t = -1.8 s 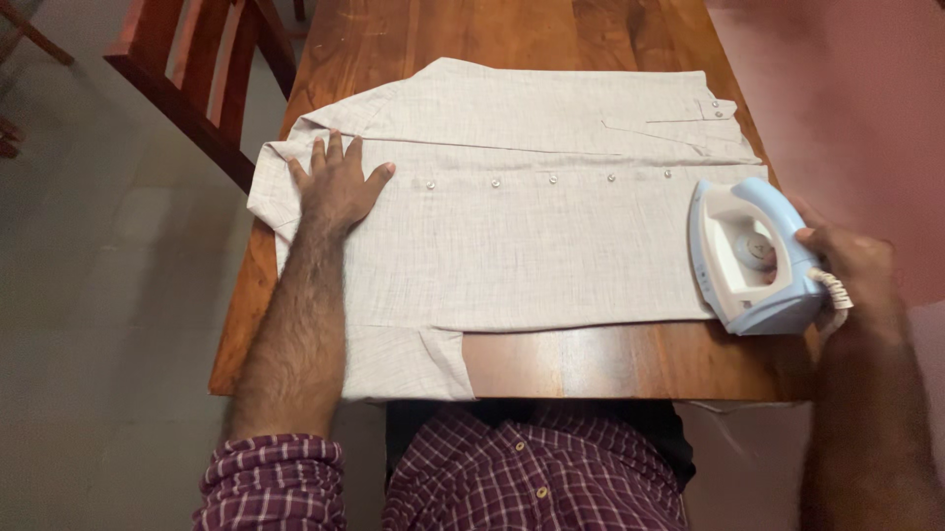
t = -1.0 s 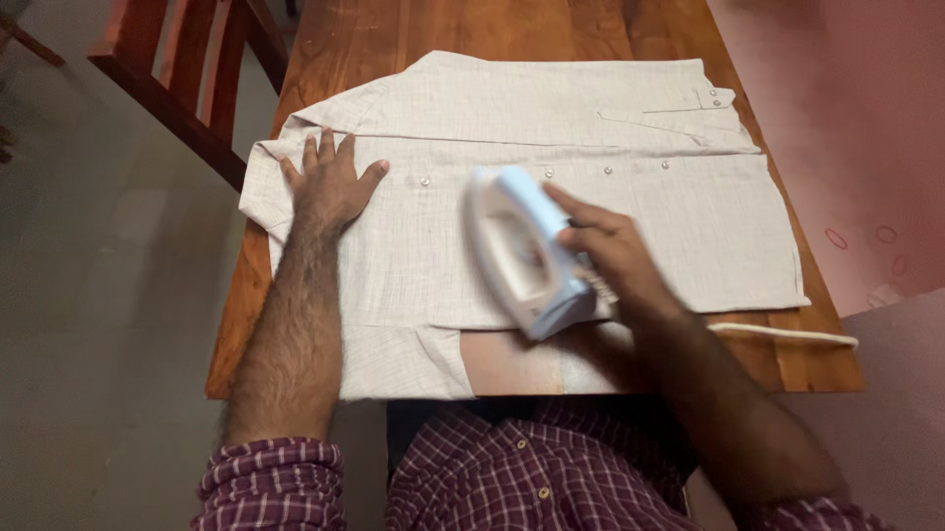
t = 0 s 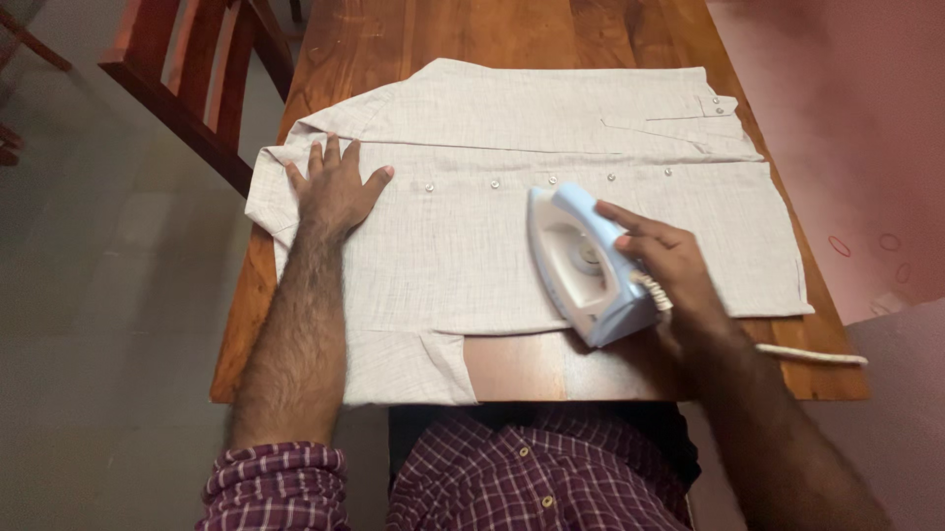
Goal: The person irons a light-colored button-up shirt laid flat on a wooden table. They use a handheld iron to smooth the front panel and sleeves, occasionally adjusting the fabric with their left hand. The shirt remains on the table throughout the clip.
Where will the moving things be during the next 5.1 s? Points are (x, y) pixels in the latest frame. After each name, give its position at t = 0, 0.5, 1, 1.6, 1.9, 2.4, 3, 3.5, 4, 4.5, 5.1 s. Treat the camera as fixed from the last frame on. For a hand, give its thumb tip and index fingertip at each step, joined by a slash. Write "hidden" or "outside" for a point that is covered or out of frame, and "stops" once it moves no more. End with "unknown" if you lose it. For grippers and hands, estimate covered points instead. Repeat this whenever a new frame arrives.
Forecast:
light blue and white iron: (588, 264) (699, 256) (773, 252) (646, 237) (483, 268) (540, 261) (677, 257) (765, 251) (780, 248) (701, 240) (567, 262)
right hand: (620, 246)/(600, 215) (744, 238)/(720, 220) (829, 236)/(816, 208) (696, 233)/(691, 197) (503, 260)/(492, 216) (556, 248)/(545, 207) (718, 245)/(701, 211) (813, 240)/(807, 207) (832, 233)/(827, 203) (751, 227)/(743, 190) (592, 247)/(573, 208)

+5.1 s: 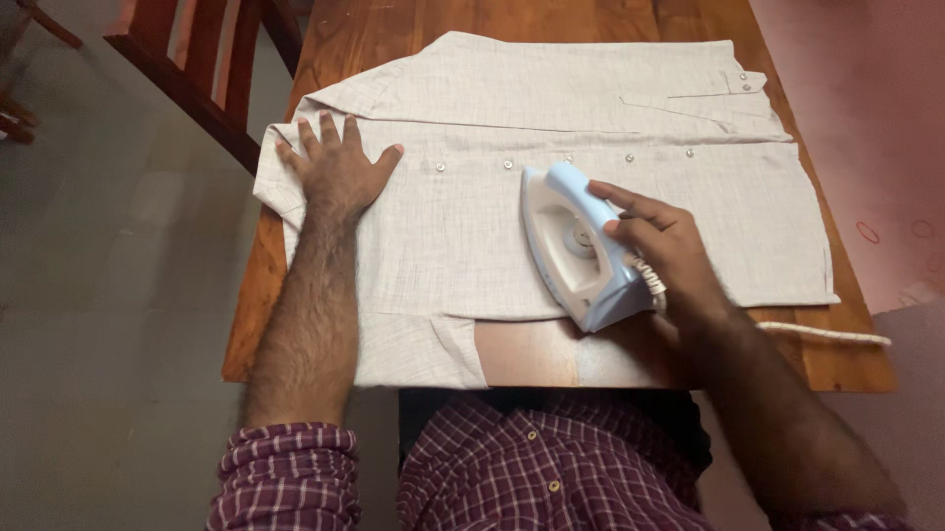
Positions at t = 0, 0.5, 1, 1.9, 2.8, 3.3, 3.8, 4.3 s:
light blue and white iron: (582, 246) (683, 241) (776, 241) (646, 232) (485, 254) (527, 253) (636, 252) (727, 241)
right hand: (608, 231)/(589, 190) (726, 231)/(710, 192) (832, 224)/(821, 209) (685, 239)/(688, 182) (502, 254)/(491, 196) (546, 257)/(535, 196) (670, 259)/(658, 201) (778, 251)/(762, 196)

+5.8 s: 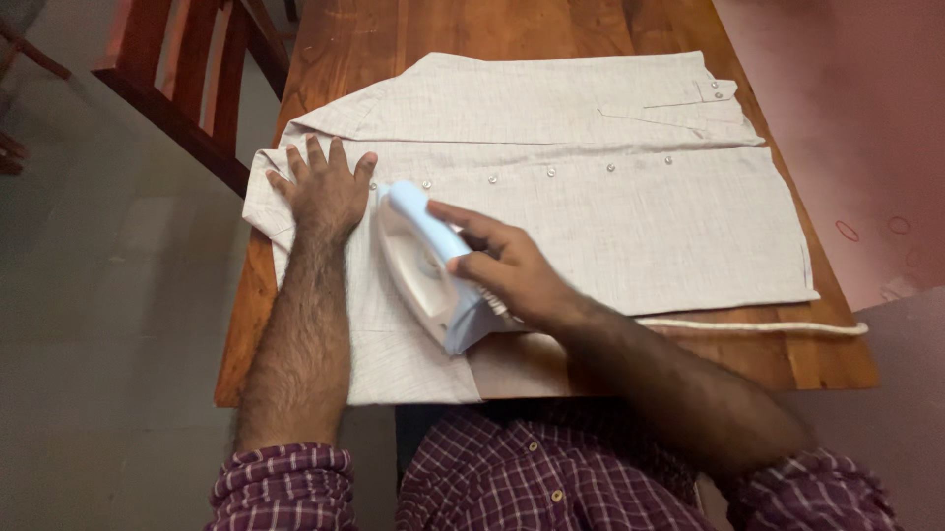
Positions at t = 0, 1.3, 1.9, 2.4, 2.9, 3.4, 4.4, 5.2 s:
light blue and white iron: (431, 265) (597, 252) (724, 243) (777, 238) (765, 238) (603, 260) (542, 256) (697, 242)
left hand: (369, 157)/(331, 142) (412, 184)/(357, 145) (410, 182)/(355, 143) (400, 175)/(357, 144) (397, 176)/(356, 145) (398, 177)/(356, 145) (388, 170)/(356, 144) (385, 168)/(354, 143)
right hand: (453, 267)/(434, 207) (629, 253)/(609, 199) (778, 238)/(754, 195) (837, 238)/(822, 204) (817, 241)/(808, 192) (645, 270)/(633, 207) (572, 244)/(555, 205) (749, 236)/(730, 198)

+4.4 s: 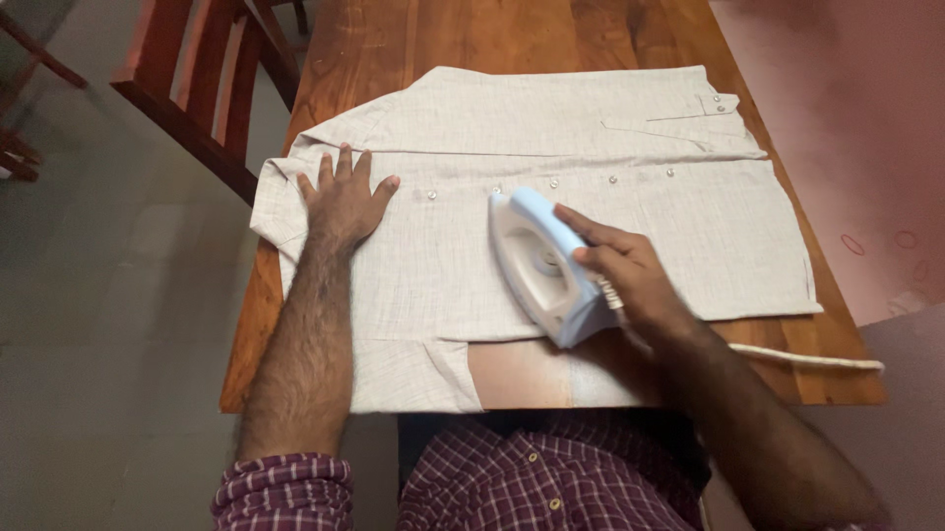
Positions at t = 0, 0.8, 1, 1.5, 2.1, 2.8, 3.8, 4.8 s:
light blue and white iron: (546, 267) (701, 254) (730, 251) (779, 239) (627, 247) (549, 270) (712, 255) (650, 244)
right hand: (576, 256)/(559, 216) (753, 249)/(734, 211) (787, 235)/(763, 214) (836, 229)/(825, 197) (675, 247)/(664, 196) (576, 263)/(564, 219) (766, 256)/(746, 215) (696, 248)/(690, 197)

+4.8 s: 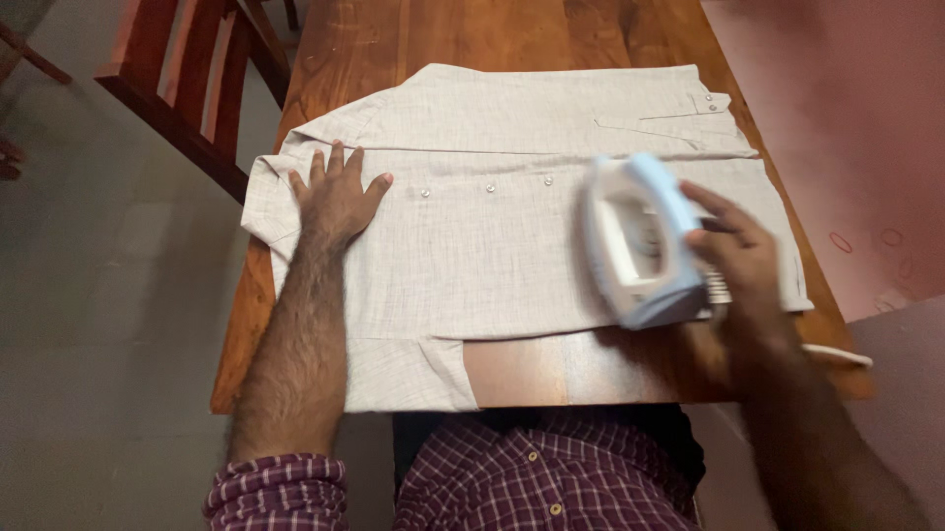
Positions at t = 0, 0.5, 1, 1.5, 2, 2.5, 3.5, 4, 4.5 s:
light blue and white iron: (644, 240) (458, 276) (530, 266) (628, 258) (706, 248) (767, 242) (734, 204) (542, 202) (532, 227)
right hand: (689, 244)/(684, 194) (479, 265)/(458, 222) (561, 260)/(542, 216) (671, 252)/(651, 205) (758, 243)/(741, 200) (824, 233)/(812, 199) (763, 188)/(790, 134) (565, 263)/(567, 212) (547, 284)/(550, 227)

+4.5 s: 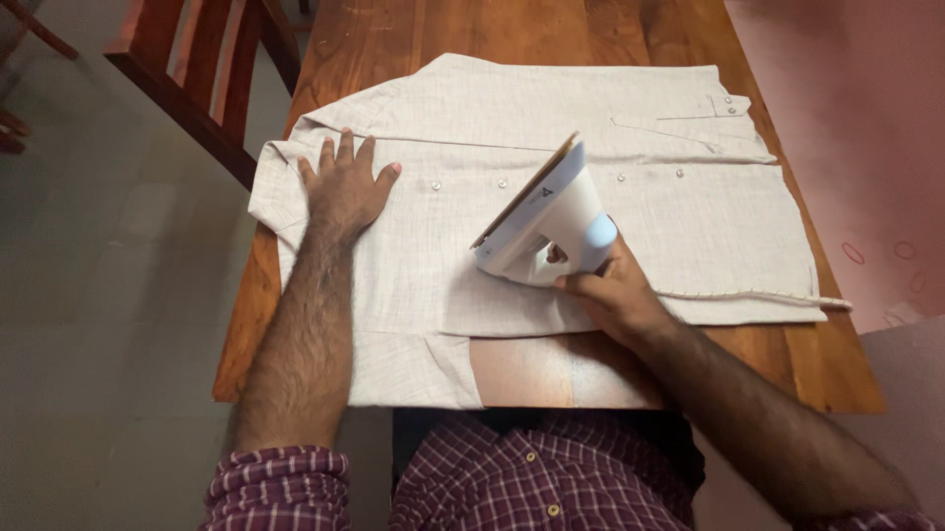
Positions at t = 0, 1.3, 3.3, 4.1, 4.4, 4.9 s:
light blue and white iron: (546, 224) (550, 220) hidden (526, 89) stops
right hand: (561, 283)/(565, 225) (638, 171)/(644, 146) unknown

